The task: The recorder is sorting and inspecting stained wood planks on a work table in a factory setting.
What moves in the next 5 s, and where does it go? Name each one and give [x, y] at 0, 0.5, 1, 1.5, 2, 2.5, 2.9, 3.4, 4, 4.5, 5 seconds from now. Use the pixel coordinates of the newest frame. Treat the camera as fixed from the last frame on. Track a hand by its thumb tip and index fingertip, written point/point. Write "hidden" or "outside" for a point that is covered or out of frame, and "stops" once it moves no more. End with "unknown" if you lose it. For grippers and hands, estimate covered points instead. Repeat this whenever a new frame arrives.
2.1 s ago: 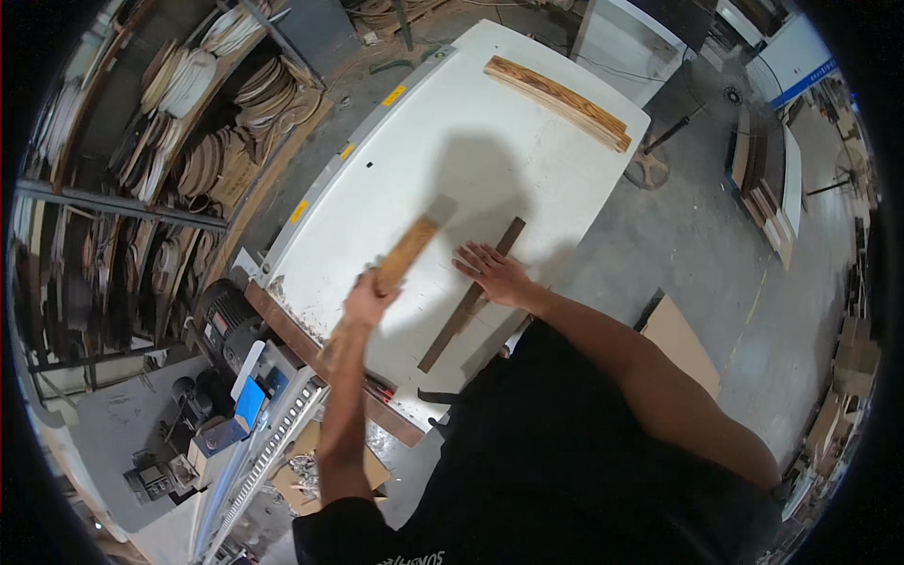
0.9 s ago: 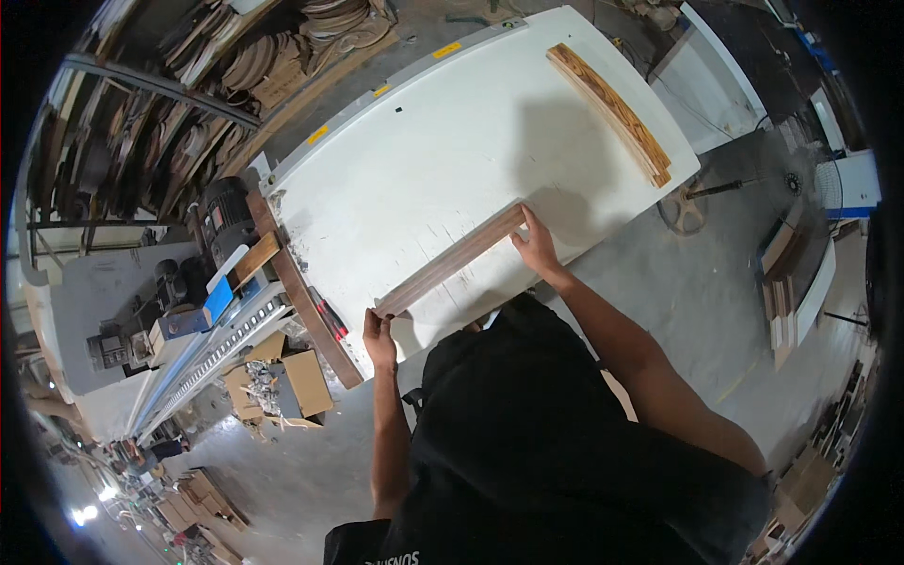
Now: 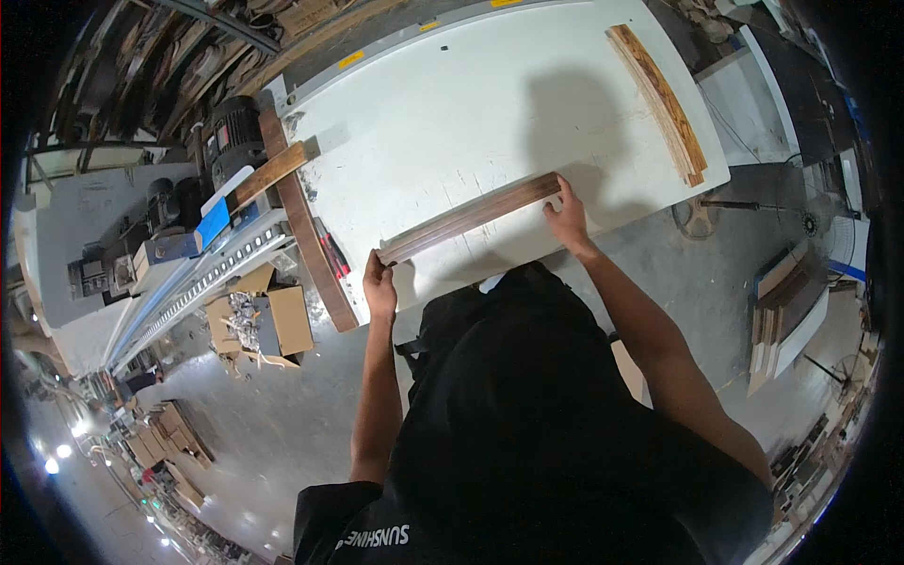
stack of stained wood planks: [469, 218] [457, 223] [462, 226] [467, 223] [475, 220] [458, 217] [467, 215] [467, 218] [441, 225] stops
stained wood plank: [249, 188] [249, 188] [249, 188] [340, 152] [480, 203] hidden hidden hidden hidden hidden hidden
left hand: [388, 270]/[371, 250] [427, 258]/[412, 231] [384, 226]/[361, 199] [340, 175]/[333, 149] [438, 228]/[437, 215] [386, 260]/[371, 251] [398, 257]/[383, 246] [409, 264]/[371, 243] [404, 264]/[389, 237] [416, 259]/[393, 232] [418, 258]/[394, 229]
right hand: [545, 203]/[557, 172] [477, 235]/[466, 200] [483, 230]/[475, 207] [471, 223]/[465, 207] [467, 217]/[449, 197] [521, 208]/[525, 158] [530, 198]/[543, 162] [530, 201]/[553, 154] [480, 230]/[466, 200] stops

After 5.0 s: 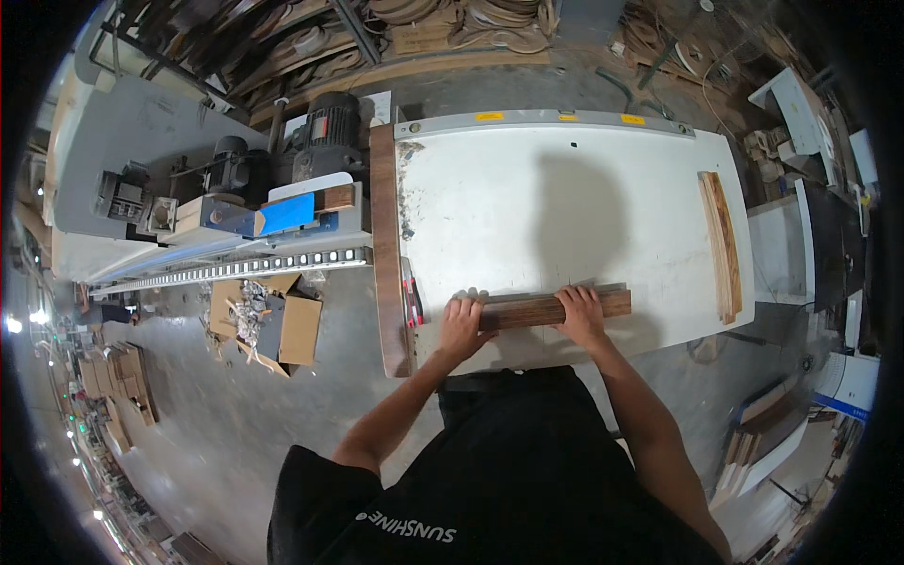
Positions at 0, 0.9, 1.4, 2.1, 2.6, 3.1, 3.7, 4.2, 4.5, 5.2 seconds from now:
stack of stained wood planks: [541, 311] [550, 314] [577, 313] [574, 318] [574, 314] [596, 321] [596, 321] [596, 321] [596, 321] [556, 306]
stained wood plank: [319, 202] [436, 201] [536, 277] [539, 287] [536, 285] [559, 239] [574, 242] [560, 248] [567, 243] [547, 283]
left hand: [494, 329]/[484, 295] [446, 217]/[454, 185] [544, 269]/[548, 262] [539, 280]/[541, 273] [535, 280]/[531, 272] [536, 241]/[531, 231] [548, 270]/[554, 250] [536, 259]/[542, 279] [565, 264]/[565, 262] [547, 282]/[544, 268]
right hand: [553, 323]/[558, 295] [550, 325]/[556, 297] [548, 317]/[554, 289] [543, 320]/[547, 278] [543, 321]/[548, 273] [536, 347]/[551, 284] [547, 350]/[554, 317] [546, 360]/[560, 324] [544, 351]/[557, 314] [549, 318]/[558, 280]

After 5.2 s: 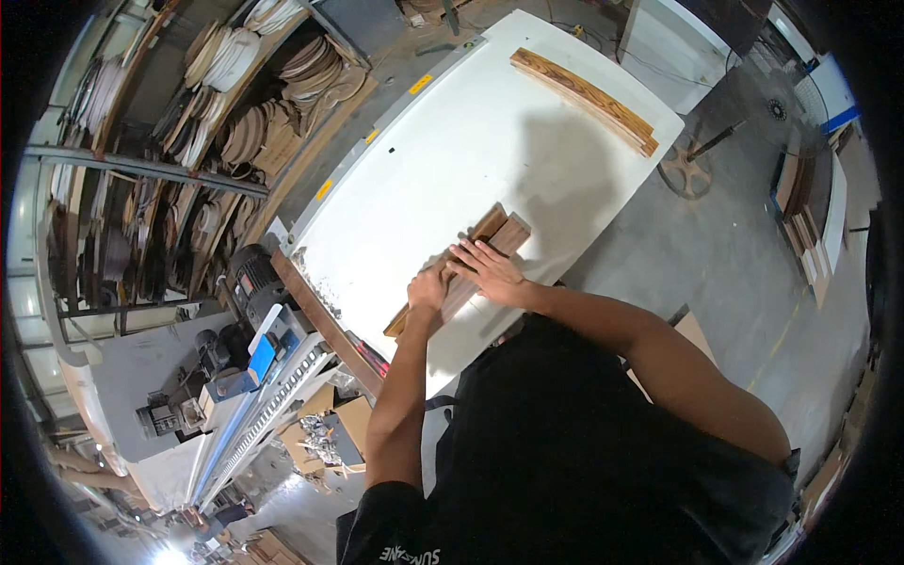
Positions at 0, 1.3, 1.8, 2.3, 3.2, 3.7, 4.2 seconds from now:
stained wood plank: hidden [283, 319] [283, 319] [283, 319] [289, 311] [378, 275] hidden
left hand: [450, 266]/[444, 257] [405, 334]/[396, 328] [416, 328]/[397, 326] [444, 285]/[446, 287] [327, 312]/[298, 294] [400, 275]/[386, 256] [419, 315]/[407, 308]
right hand: [476, 291]/[448, 261] [505, 240]/[511, 207] [502, 247]/[506, 203] [478, 305]/[456, 269] [480, 303]/[462, 270] [470, 306]/[441, 267] [475, 301]/[442, 260]

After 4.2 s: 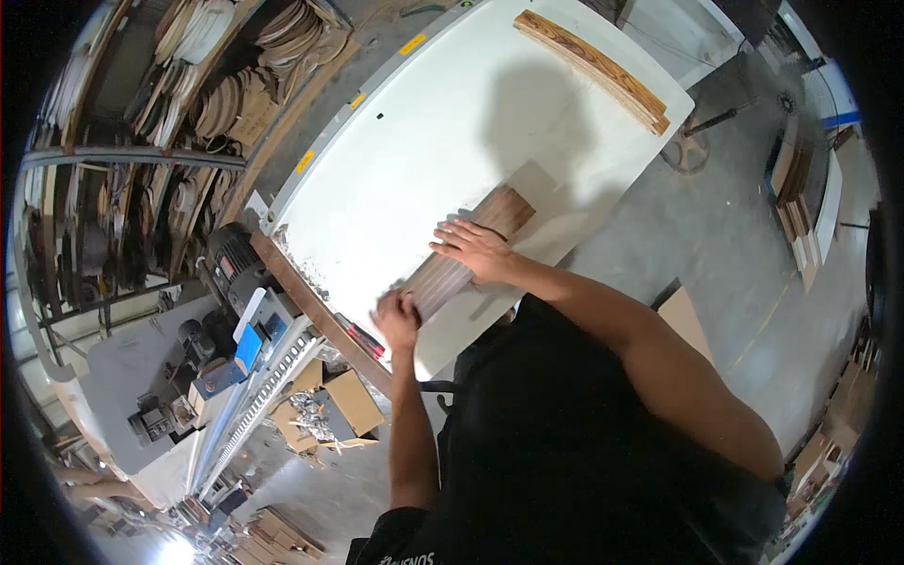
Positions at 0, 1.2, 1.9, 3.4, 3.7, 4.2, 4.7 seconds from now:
stack of stained wood planks: [463, 258] [455, 258] [447, 270] [450, 264] [456, 255] [447, 262] [449, 257]
stained wood plank: hidden hidden [253, 331] [423, 247] hidden hidden hidden
left hand: [410, 298]/[396, 290] [472, 271]/[438, 250] [437, 318]/[388, 302] [430, 233]/[433, 219] [413, 293]/[398, 285] [389, 317]/[384, 309] [386, 318]/[376, 315]
right hand: [469, 282]/[433, 240] [477, 284]/[440, 241] [473, 276]/[443, 244] [465, 273]/[429, 242] [461, 272]/[437, 230] [491, 214]/[501, 177] [489, 210]/[500, 171]

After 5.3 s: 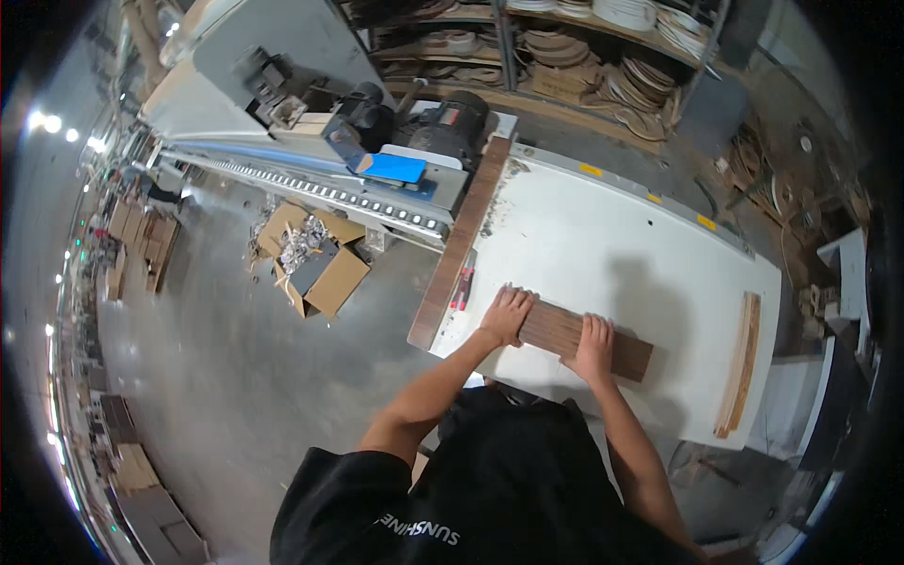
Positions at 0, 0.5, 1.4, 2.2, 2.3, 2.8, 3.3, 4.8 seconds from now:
stained wood plank: hidden hidden [438, 167] [438, 167] [438, 167] [514, 197] [599, 319] hidden
left hand: [518, 346]/[531, 291] [522, 343]/[537, 295] [526, 342]/[540, 297] [526, 312]/[527, 266] [507, 256]/[503, 221] [507, 215]/[516, 189] [577, 311]/[584, 304] [475, 292]/[461, 278]
right hand: [561, 362]/[588, 313] [567, 354]/[590, 312] [571, 355]/[593, 314] [567, 359]/[589, 318] [566, 359]/[589, 319] [559, 357]/[586, 318] [548, 353]/[585, 309] [606, 347]/[645, 321]

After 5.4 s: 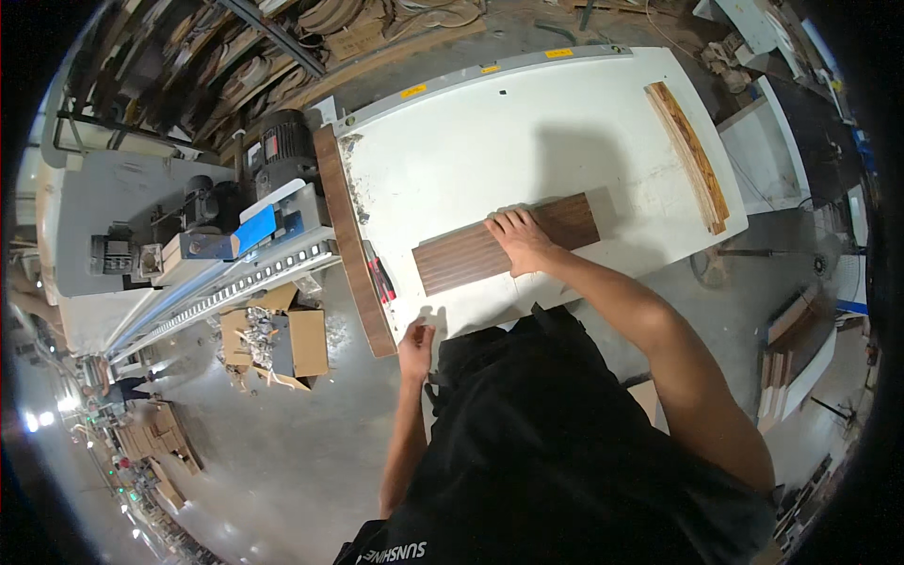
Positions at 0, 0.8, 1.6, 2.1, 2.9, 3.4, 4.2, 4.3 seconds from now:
stack of stained wood planks: [506, 243] [613, 327] [726, 455] [685, 528] [596, 529] [582, 514] stops
left hand: [431, 327]/[425, 320] [591, 360]/[602, 329] [735, 451]/[721, 445] [693, 528]/[680, 521] [599, 534]/[594, 521] [584, 522]/[581, 507] [582, 533]/[579, 531] [582, 533]/[579, 532]
right hand: [514, 267]/[489, 221] [617, 355]/[618, 314] [673, 486]/[666, 471] [663, 525]/[648, 520] [598, 521]/[589, 507] [582, 504]/[576, 488] [581, 500]/[578, 497] [581, 500]/[578, 497]

